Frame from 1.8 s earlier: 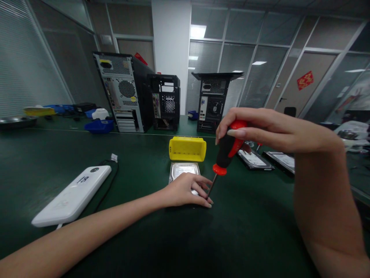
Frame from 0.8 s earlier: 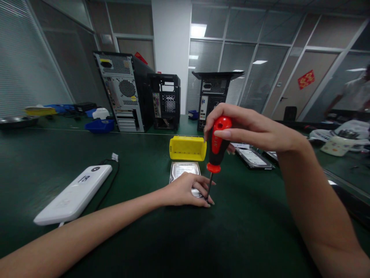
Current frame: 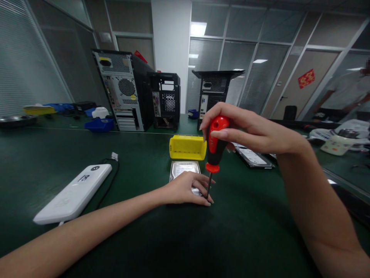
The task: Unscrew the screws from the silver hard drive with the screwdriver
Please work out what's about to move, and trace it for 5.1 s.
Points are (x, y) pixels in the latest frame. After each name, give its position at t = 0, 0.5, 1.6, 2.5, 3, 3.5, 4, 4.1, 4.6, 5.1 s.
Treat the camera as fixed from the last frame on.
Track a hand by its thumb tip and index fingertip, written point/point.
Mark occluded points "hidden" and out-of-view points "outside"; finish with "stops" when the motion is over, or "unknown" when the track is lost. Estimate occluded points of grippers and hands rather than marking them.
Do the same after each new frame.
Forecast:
right hand: (216, 137)/(201, 129) (214, 138)/(200, 130) (211, 139)/(209, 134) (227, 131)/(215, 132) (227, 132)/(216, 133) stops

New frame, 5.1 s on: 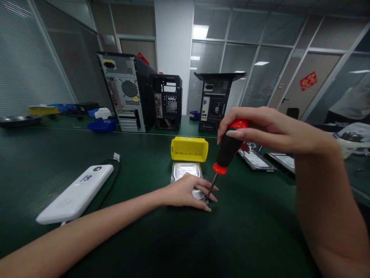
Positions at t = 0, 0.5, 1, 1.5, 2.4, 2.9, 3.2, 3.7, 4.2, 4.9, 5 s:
left hand: (212, 214)/(221, 192) (207, 202)/(210, 201) (211, 205)/(214, 205) (213, 211)/(210, 206) (214, 211)/(212, 206) (214, 211)/(215, 208) (215, 211)/(215, 210) (217, 211)/(214, 211) (216, 210)/(214, 209) (215, 213)/(217, 211) (215, 212)/(218, 211)
right hand: (233, 138)/(220, 138) (232, 140)/(219, 139) (233, 136)/(222, 137) (237, 133)/(224, 134) (233, 135)/(222, 136) (233, 139)/(221, 139) (227, 140)/(214, 134) (217, 145)/(211, 136) (225, 148)/(206, 132) (225, 140)/(207, 134) (224, 139)/(205, 131)

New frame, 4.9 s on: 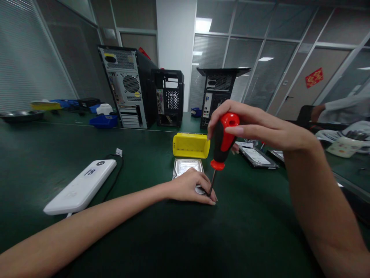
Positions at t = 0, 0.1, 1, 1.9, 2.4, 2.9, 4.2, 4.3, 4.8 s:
left hand: (215, 207)/(217, 205) (216, 206)/(218, 205) (215, 206)/(212, 199) (210, 210)/(223, 179) (210, 206)/(223, 180) (210, 205)/(224, 183) (215, 207)/(223, 187) stops
right hand: (227, 135)/(210, 129) (226, 134)/(207, 126) (220, 137)/(208, 130) (217, 135)/(212, 133) (216, 143)/(209, 135) (226, 137)/(213, 137) (214, 140)/(209, 133) (210, 138)/(208, 131) (214, 127)/(200, 120)

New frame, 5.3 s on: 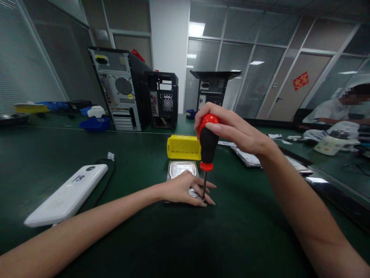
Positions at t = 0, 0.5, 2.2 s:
red and black screwdriver: (208, 156) (216, 155) (252, 176)
left hand: (205, 208)/(215, 204) (213, 206)/(216, 202) (208, 213)/(219, 200)
right hand: (210, 127)/(197, 130) (199, 135)/(203, 130) outside/(368, 217)

